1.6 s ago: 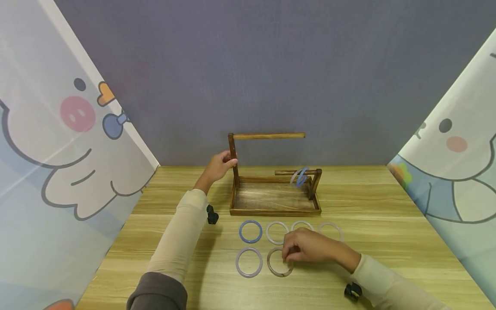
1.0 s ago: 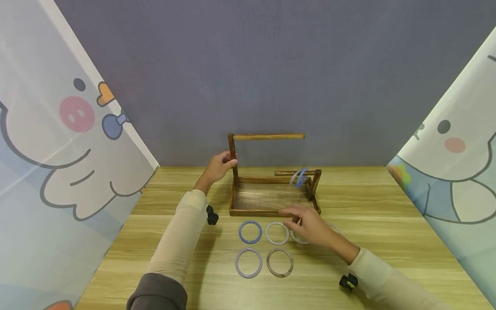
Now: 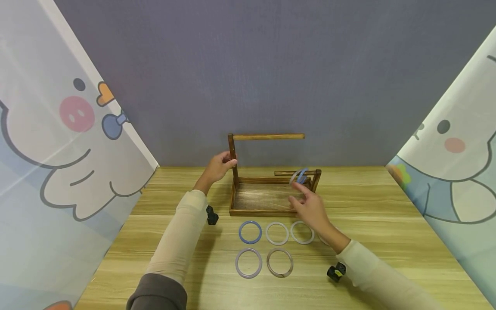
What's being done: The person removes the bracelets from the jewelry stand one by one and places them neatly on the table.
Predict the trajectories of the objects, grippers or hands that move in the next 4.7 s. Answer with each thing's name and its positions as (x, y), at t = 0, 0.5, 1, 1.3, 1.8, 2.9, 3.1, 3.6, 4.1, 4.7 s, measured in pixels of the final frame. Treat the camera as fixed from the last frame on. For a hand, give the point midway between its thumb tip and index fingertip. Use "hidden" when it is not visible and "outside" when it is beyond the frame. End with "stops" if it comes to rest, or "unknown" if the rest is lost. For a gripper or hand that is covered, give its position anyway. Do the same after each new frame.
translucent grey bracelet: (298, 177) (297, 177) (295, 179) (295, 179) (295, 178) (283, 179) (281, 179) (277, 179) (273, 180) (273, 183)
right hand: (291, 192) (290, 189) (294, 188) (294, 187) (294, 187) (283, 187) (281, 186) (277, 187) (274, 188) (273, 194)

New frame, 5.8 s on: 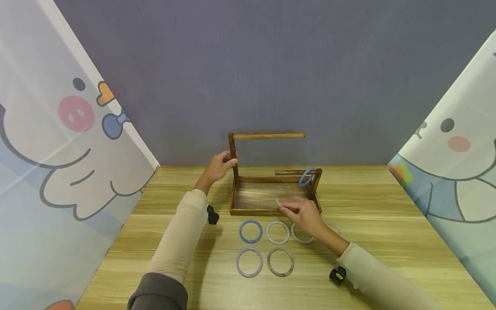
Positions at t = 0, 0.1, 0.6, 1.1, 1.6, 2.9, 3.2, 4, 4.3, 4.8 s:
translucent grey bracelet: (282, 204) (283, 206) (288, 217) (290, 230) (297, 243) (308, 260) stops
right hand: (282, 211) (283, 212) (290, 231) (293, 246) (304, 263) (320, 280) (319, 279) (307, 214) (307, 198) (306, 189)

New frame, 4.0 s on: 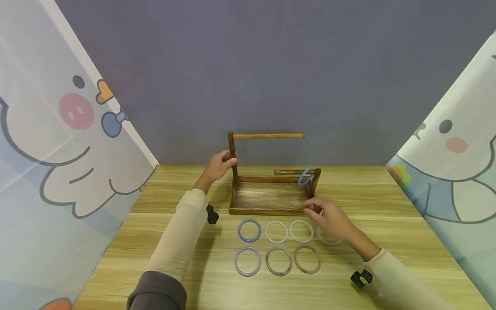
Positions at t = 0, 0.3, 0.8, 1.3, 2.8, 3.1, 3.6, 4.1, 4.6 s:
blue bracelet: (305, 177) (305, 177) (306, 177) (303, 177) (302, 176) (301, 176) (295, 176) (287, 176) (280, 176)
left hand: (234, 157) (235, 157) (235, 157) (235, 160) (235, 172) stops
right hand: (305, 214) (306, 198) (304, 189) (301, 185) (302, 182) (300, 183) (294, 182) (287, 183) (280, 182)

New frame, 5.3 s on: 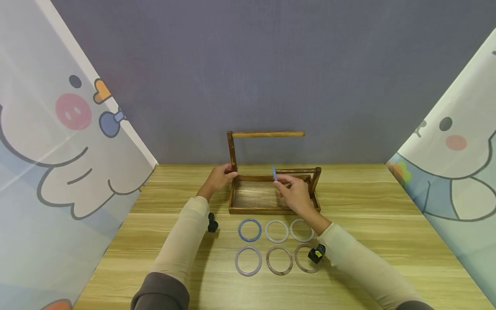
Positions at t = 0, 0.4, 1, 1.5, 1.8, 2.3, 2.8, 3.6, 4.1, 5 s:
blue bracelet: (274, 175) (273, 179) (283, 188) (291, 194) (296, 198) (301, 208) (308, 226) (324, 247) (332, 257) hidden
right hand: (274, 182) (273, 188) (280, 196) (291, 204) (296, 211) (302, 223) (311, 242) (333, 268) (342, 279) unknown

